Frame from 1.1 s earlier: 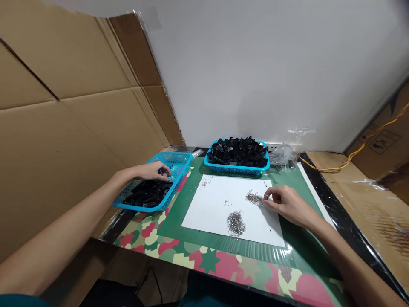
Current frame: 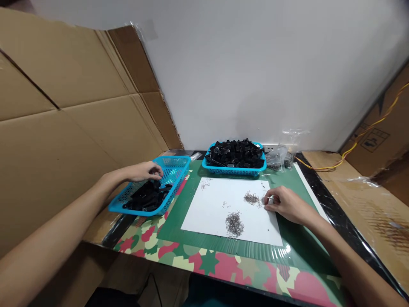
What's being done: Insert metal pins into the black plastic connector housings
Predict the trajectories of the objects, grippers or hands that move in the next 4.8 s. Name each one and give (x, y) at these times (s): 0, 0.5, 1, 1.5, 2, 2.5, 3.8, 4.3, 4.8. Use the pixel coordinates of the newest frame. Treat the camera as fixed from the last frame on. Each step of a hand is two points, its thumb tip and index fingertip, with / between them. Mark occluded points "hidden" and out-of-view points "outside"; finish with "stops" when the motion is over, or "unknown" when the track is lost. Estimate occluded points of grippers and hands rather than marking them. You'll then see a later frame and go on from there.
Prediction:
black plastic connector housing: (155, 171) (167, 147) (241, 183) (240, 188) (242, 190) (242, 190) (258, 222) (250, 207) (251, 205)
left hand: (164, 179)/(160, 179) (174, 150)/(172, 149) (240, 185)/(234, 186) (241, 193)/(243, 194) (242, 194)/(242, 197) (240, 199)/(243, 200) (250, 229)/(254, 218) (247, 211)/(247, 205) (249, 211)/(253, 208)
right hand: (267, 206)/(267, 207) (267, 200)/(269, 203) (260, 198)/(262, 202) (244, 195)/(246, 198) (245, 197)/(243, 198) (248, 200)/(243, 200) (256, 191)/(258, 195) (258, 196)/(267, 203) (262, 204)/(268, 211)

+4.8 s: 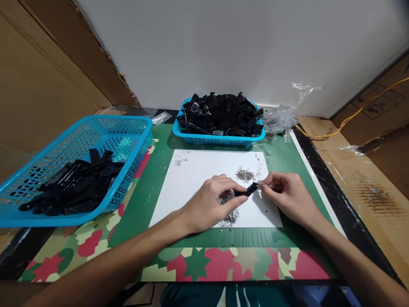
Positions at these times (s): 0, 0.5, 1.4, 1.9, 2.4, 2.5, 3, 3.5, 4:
black plastic connector housing: (248, 190) (249, 191) (247, 191) (247, 192) (248, 192) (249, 192) (241, 176) (231, 156) (233, 159)
thin metal pin tool: hidden hidden hidden (269, 174) (260, 181) (260, 182) hidden hidden hidden
left hand: (246, 199)/(249, 193) (247, 199)/(249, 195) (245, 200)/(248, 198) (245, 199)/(247, 198) (246, 202)/(248, 201) (247, 202)/(247, 203) (235, 178)/(236, 175) (226, 165)/(225, 168) (232, 172)/(236, 176)
right hand: (259, 186)/(265, 193) (261, 189)/(263, 193) (259, 189)/(259, 196) (272, 168)/(271, 173) (261, 176)/(266, 182) (262, 177)/(265, 183) (275, 166)/(271, 174) (261, 175)/(262, 181) (262, 163)/(261, 165)

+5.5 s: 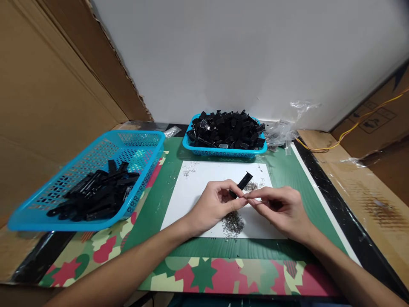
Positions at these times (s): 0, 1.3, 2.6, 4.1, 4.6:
black plastic connector housing: (243, 182) (229, 169) (241, 180) (247, 186) (248, 186)
left hand: (251, 201)/(246, 201) (229, 183)/(236, 183) (242, 194)/(243, 197) (248, 203)/(247, 178) (245, 201)/(249, 183)
right hand: (253, 202)/(245, 201) (243, 206)/(239, 206) (247, 197)/(245, 197) (254, 204)/(249, 203) (253, 201)/(246, 200)

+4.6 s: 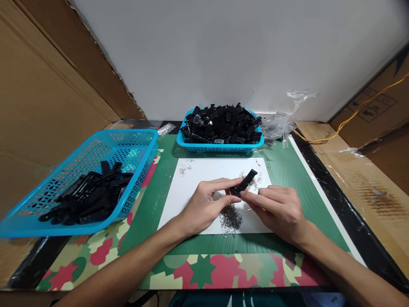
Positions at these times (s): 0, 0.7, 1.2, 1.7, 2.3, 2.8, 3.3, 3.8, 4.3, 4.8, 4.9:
black plastic connector housing: (244, 182) (239, 192) (241, 196) (246, 197) (239, 198) (244, 186) (211, 144) (181, 112) hidden hidden hidden
thin metal pin tool: hidden hidden hidden (263, 176) (248, 187) (287, 166) hidden hidden hidden hidden hidden
left hand: (241, 197)/(245, 179) (242, 197)/(240, 179) (240, 200)/(239, 194) (241, 203)/(240, 196) (239, 200)/(239, 202) (236, 194)/(234, 187) (204, 152)/(201, 147) (192, 105)/(185, 105) (174, 105)/(174, 105) (123, 166)/(105, 162) (124, 174)/(104, 170)
right hand: (249, 197)/(242, 197) (252, 191)/(245, 193) (252, 193)/(245, 194) (253, 183)/(254, 187) (241, 191)/(246, 197) (276, 171)/(271, 169) (270, 175)/(262, 165) (268, 183)/(256, 171) (263, 182)/(252, 179) (259, 190)/(261, 194) (261, 187)/(261, 192)

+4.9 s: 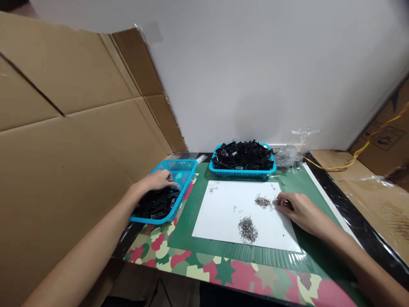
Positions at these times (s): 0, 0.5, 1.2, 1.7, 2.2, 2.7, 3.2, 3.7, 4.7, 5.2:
black plastic connector housing: hidden (159, 171) (242, 186) (240, 187) (244, 191) (250, 197) (247, 196) (251, 203) (252, 211) (252, 210)
left hand: (178, 186)/(169, 182) (165, 164)/(158, 166) (246, 190)/(246, 182) (244, 193)/(249, 195) (247, 198)/(246, 182) (251, 207)/(256, 208) (249, 207)/(253, 199) (252, 214)/(256, 201) (256, 219)/(257, 215) (254, 217)/(256, 214)
right hand: (276, 204)/(277, 209) (275, 204)/(277, 211) (268, 203)/(268, 206) (267, 209)/(267, 214) (267, 212)/(267, 216) (257, 205)/(260, 207) (255, 207)/(258, 210) (263, 205)/(270, 211) (262, 209)/(267, 215) (266, 206)/(267, 214)

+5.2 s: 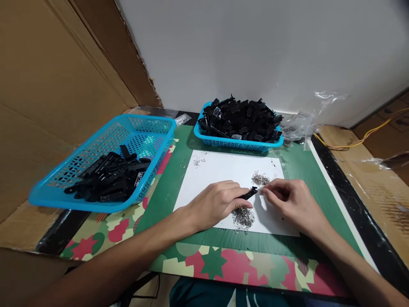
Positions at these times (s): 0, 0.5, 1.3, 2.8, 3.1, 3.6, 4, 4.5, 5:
black plastic connector housing: (249, 194) (249, 194) (253, 196) (235, 164) (237, 165) (240, 165) (245, 173) (248, 178) (250, 174)
thin metal pin tool: hidden (284, 174) (271, 182) hidden hidden hidden hidden hidden hidden
left hand: (253, 205)/(251, 197) (250, 204)/(256, 196) (251, 202)/(256, 201) (236, 174)/(234, 177) (238, 174)/(235, 177) (240, 178)/(248, 182) (248, 194)/(249, 192) (250, 199)/(247, 199) (250, 193)/(251, 191)
right hand: (264, 189)/(262, 196) (274, 177)/(276, 180) (260, 185)/(265, 193) (247, 193)/(243, 196) (247, 193)/(245, 198) (254, 188)/(253, 192) (252, 186)/(249, 191) (255, 185)/(253, 190) (258, 187)/(257, 193)

